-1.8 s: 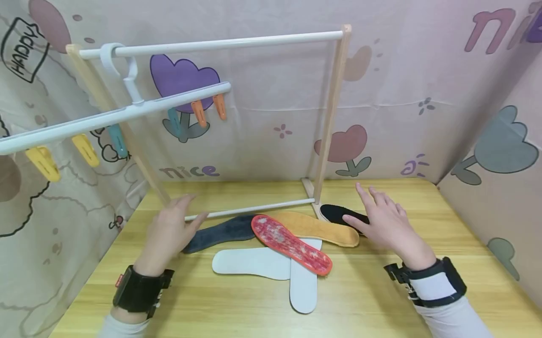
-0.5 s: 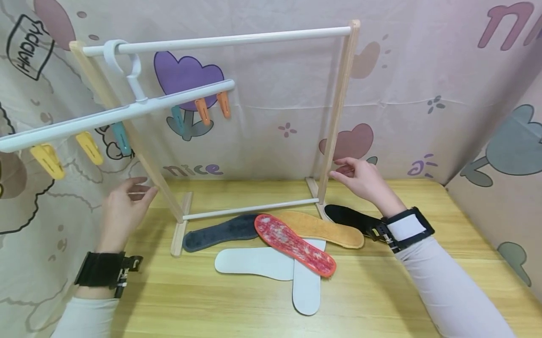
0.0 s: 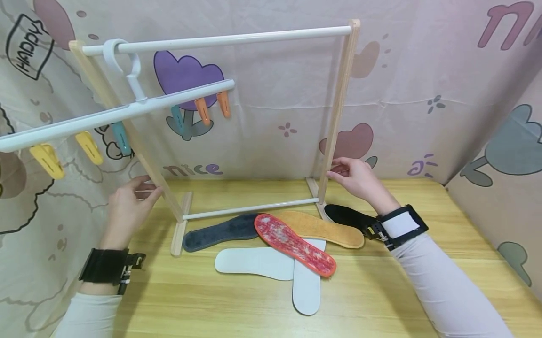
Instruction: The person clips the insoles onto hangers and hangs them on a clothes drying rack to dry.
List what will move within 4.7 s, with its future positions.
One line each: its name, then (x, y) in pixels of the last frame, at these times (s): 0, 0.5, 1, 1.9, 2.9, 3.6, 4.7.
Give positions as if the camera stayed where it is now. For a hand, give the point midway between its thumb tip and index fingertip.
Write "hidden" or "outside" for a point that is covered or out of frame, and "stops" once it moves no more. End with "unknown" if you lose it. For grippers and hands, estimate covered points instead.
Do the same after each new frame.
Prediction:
wooden drying rack with white rails: (236, 130) (237, 129) (239, 129) (264, 127) (290, 128) stops
white hanger with colored clips: (139, 107) (139, 107) (141, 107) (169, 103) (195, 101) stops
left hand: (158, 184) (159, 184) (162, 184) (183, 179) (203, 178) (200, 179) (233, 202)
right hand: (334, 170) (330, 167) (333, 168) (354, 173) (378, 177) (379, 182) (372, 201)

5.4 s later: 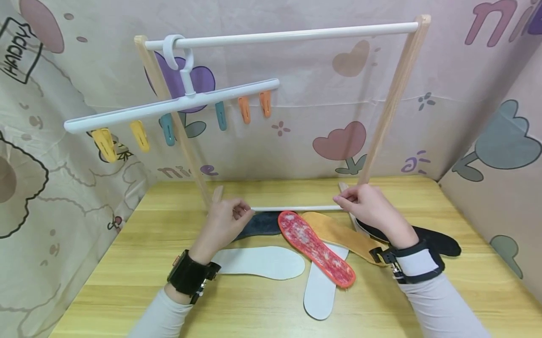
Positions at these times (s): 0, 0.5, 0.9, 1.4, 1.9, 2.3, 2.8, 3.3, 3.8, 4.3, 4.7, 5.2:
left hand: (255, 215) (268, 227) (275, 236) (278, 242) (281, 245) (283, 249) (285, 250) (287, 250) (286, 251) (287, 249) (286, 250) (285, 244)
right hand: (341, 203) (333, 211) (327, 217) (322, 225) (318, 232) (317, 236) (315, 239) (314, 240) (312, 240) (313, 238) stops

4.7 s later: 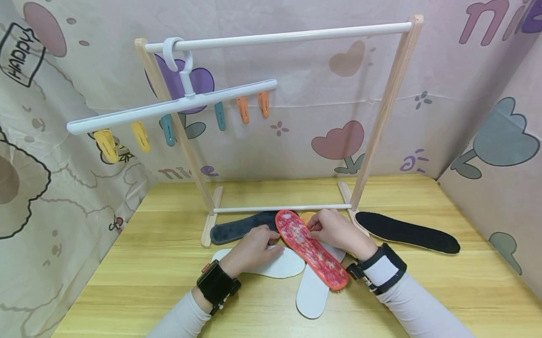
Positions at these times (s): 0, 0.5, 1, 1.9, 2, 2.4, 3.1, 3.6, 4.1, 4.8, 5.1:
red patterned insole: (312, 249) (308, 247) (305, 242) (299, 234) (299, 234) (295, 232) (290, 229) (288, 228) (285, 227) (277, 226) (272, 226)
left hand: (286, 248) (285, 243) (282, 235) (279, 222) (278, 221) (278, 220) (277, 216) (274, 213) (272, 213) (266, 210) (261, 208)
right hand: (312, 235) (311, 234) (310, 228) (308, 220) (306, 221) (303, 220) (299, 219) (299, 219) (297, 218) (290, 219) (285, 218)

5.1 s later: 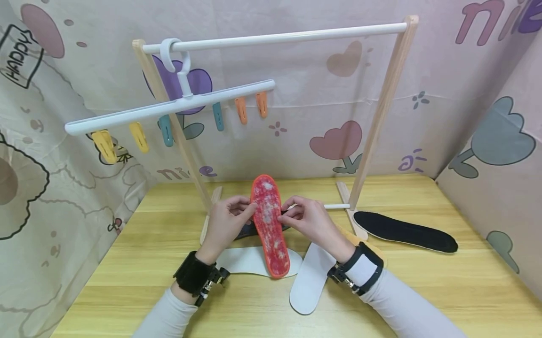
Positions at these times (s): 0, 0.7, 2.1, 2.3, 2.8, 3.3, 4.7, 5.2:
red patterned insole: (270, 225) (261, 223) (231, 214) (225, 213) (210, 211) (196, 213) (159, 222) (151, 225)
left hand: (259, 208) (250, 205) (218, 193) (212, 191) (197, 189) (182, 190) (144, 198) (135, 202)
right hand: (283, 218) (275, 216) (228, 206) (221, 203) (199, 193) (190, 183) (165, 174) (152, 170)

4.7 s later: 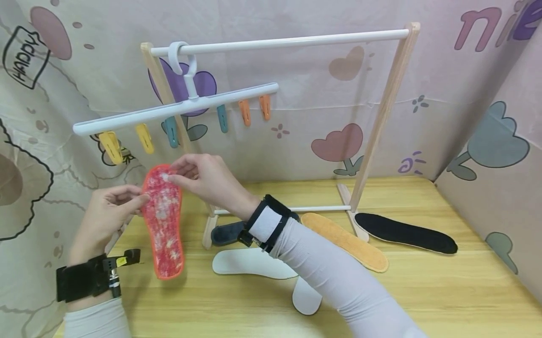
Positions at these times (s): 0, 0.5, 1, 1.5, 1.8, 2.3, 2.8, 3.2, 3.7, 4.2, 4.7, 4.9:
red patterned insole: (164, 223) (156, 225) (147, 227) (141, 227) (136, 228) stops
left hand: (149, 198) (140, 202) (131, 204) (122, 203) (118, 204) (115, 204) stops
right hand: (170, 175) (157, 170) (145, 169) (130, 159) (127, 151) (120, 138) (111, 136) (106, 137) (103, 139) (104, 143) (106, 146) (107, 147)

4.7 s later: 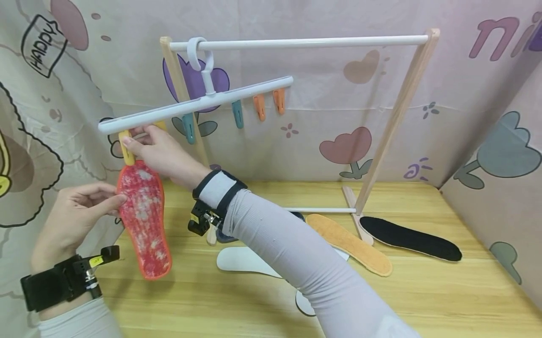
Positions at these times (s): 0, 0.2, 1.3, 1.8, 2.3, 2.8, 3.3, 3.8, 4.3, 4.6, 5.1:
red patterned insole: (144, 220) (144, 219) (143, 215) (142, 214) (144, 209) (149, 204) (149, 202) (151, 200) (165, 191) stops
left hand: (122, 199) (122, 197) (120, 192) (120, 191) (121, 191) (126, 192) (127, 192) (126, 192) (128, 192) (133, 193) (142, 194)
right hand: (121, 139) (122, 139) (124, 139) (125, 138) (127, 139) (132, 142) (141, 149) (152, 157) (166, 160) (172, 160) (186, 163)

